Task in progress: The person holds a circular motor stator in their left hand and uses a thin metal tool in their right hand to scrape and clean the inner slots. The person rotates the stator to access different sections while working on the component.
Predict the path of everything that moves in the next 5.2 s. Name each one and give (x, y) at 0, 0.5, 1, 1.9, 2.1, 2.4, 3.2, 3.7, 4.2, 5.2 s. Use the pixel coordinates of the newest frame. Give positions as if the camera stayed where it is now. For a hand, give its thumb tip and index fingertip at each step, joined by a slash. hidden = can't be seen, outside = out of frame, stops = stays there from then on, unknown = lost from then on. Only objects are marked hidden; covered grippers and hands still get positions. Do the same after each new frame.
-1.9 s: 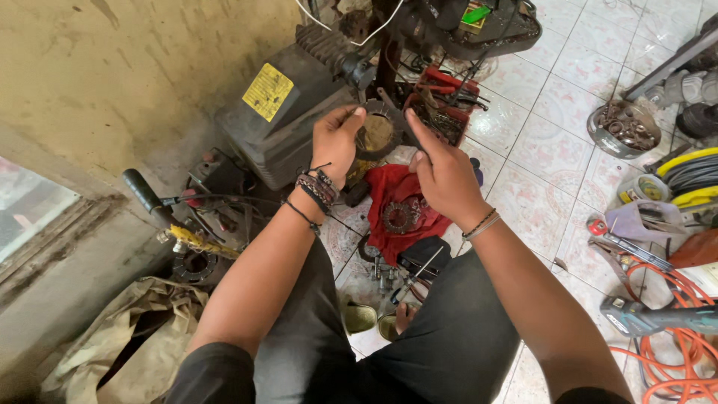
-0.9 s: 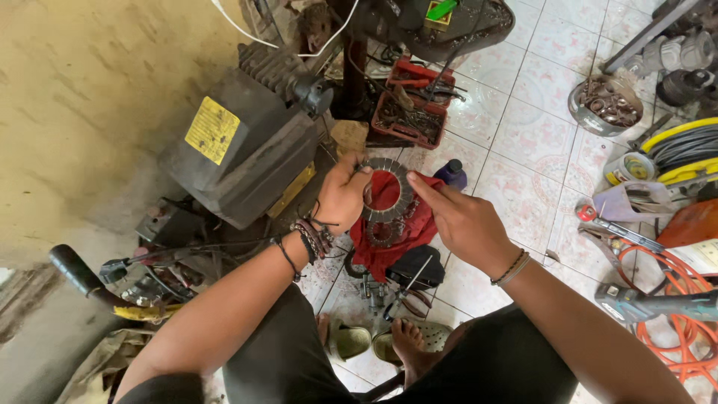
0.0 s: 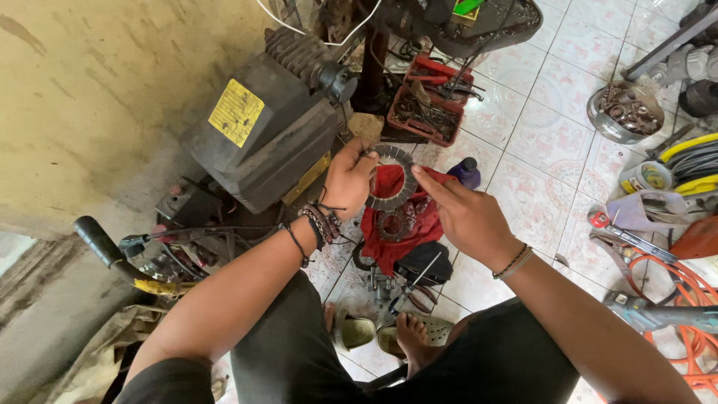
left hand: (368, 153)/(378, 157) (366, 151)/(375, 156) (365, 148)/(377, 153) (370, 154)/(381, 161) (367, 153)/(378, 161) (363, 151)/(375, 157) (365, 152)/(377, 158) (364, 152)/(378, 156) (366, 153)/(378, 158) (355, 145)/(370, 152)

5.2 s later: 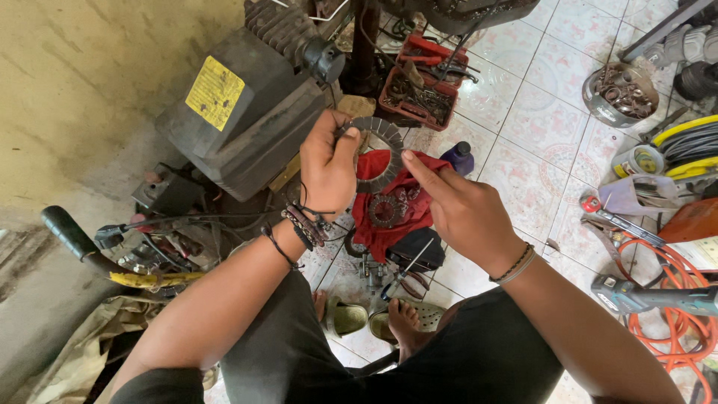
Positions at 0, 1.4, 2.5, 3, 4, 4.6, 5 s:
left hand: (344, 129)/(359, 136) (349, 135)/(364, 141) (357, 140)/(370, 146) (353, 138)/(367, 143) stops

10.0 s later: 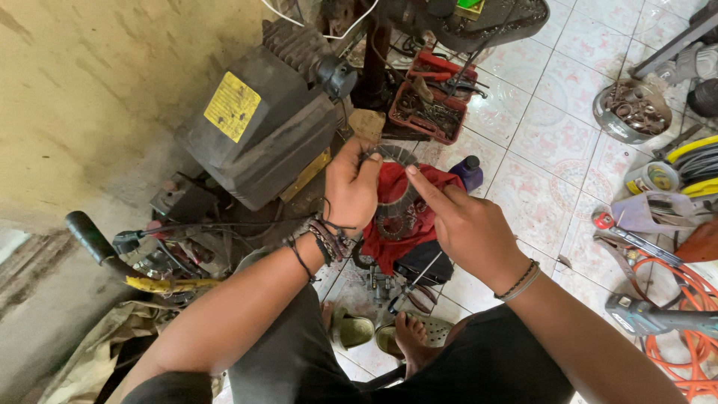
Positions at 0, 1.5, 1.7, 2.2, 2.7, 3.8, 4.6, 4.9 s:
left hand: (369, 155)/(380, 160) (357, 157)/(371, 150) (364, 160)/(379, 156) (368, 157)/(384, 158) (366, 155)/(379, 158) (367, 153)/(376, 154) (368, 153)/(378, 153) (364, 152)/(373, 152)

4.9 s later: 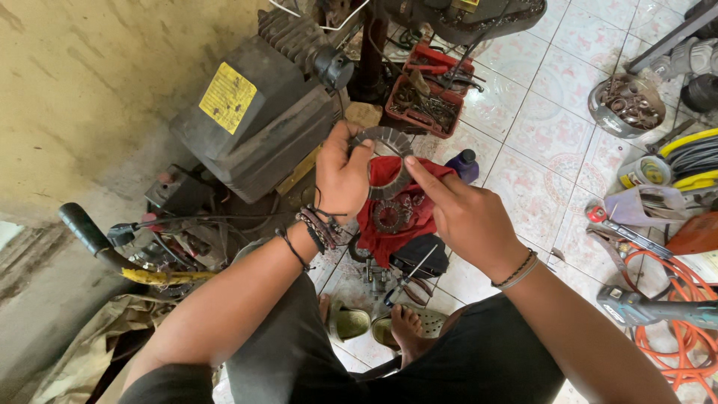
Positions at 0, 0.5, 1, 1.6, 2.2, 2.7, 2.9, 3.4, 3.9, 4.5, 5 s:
dark slotted metal ring (stator): (380, 163) (378, 154) (387, 141) (412, 142) (413, 149) (408, 137) (419, 143) (433, 149) (434, 152) stops
thin hacksaw blade: (405, 158) (421, 150) (421, 147) (477, 162) (480, 160) (455, 157) (465, 164) (479, 165) stops
left hand: (361, 144)/(369, 144) (351, 136)/(364, 136) (360, 146)/(377, 137) (388, 158)/(394, 135) (376, 153)/(393, 149) (373, 138)/(396, 138) (380, 140)/(400, 136) (396, 162)/(416, 146) (389, 163)/(411, 168) (392, 156)/(407, 173) (385, 155)/(398, 172)
right hand: (447, 196)/(411, 163) (457, 191)/(426, 155) (449, 192)/(424, 151) (478, 159)/(494, 112) (479, 161)/(493, 115) (464, 172)/(454, 132) (467, 168)/(464, 123) (479, 168)/(483, 115) stops

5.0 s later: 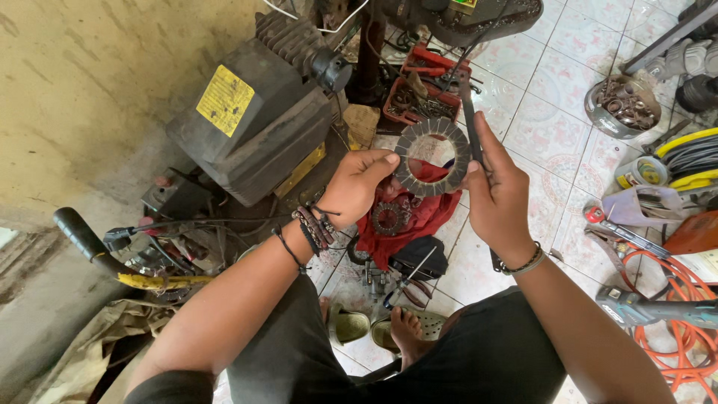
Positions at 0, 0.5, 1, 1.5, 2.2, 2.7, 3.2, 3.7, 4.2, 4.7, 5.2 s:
dark slotted metal ring (stator): (432, 157) (416, 127) (427, 160) (398, 139) (408, 146) (408, 147) (368, 121) (358, 112) (357, 109) (348, 107) (350, 109)
thin hacksaw blade: (478, 166) (482, 163) (484, 155) (480, 158) (468, 165) (467, 166) (439, 170) (431, 173) (407, 143) (401, 144) (401, 145)
left hand: (384, 158)/(397, 174) (405, 167)/(410, 150) (427, 193)/(433, 182) (405, 163)/(413, 160) (411, 168)/(423, 167) (408, 168)/(422, 169) (390, 146)/(391, 138) (391, 132)/(387, 124) (387, 128)/(387, 124) (382, 128)/(380, 123) (383, 130)/(379, 124)
right hand: (482, 166)/(485, 120) (476, 156)/(503, 111) (475, 152)/(508, 107) (469, 158)/(497, 109) (449, 169)/(479, 112) (455, 168)/(473, 113) (446, 182)/(435, 135) (437, 184)/(429, 136) (433, 186)/(413, 146) (432, 186)/(404, 144) (435, 187)/(405, 149)

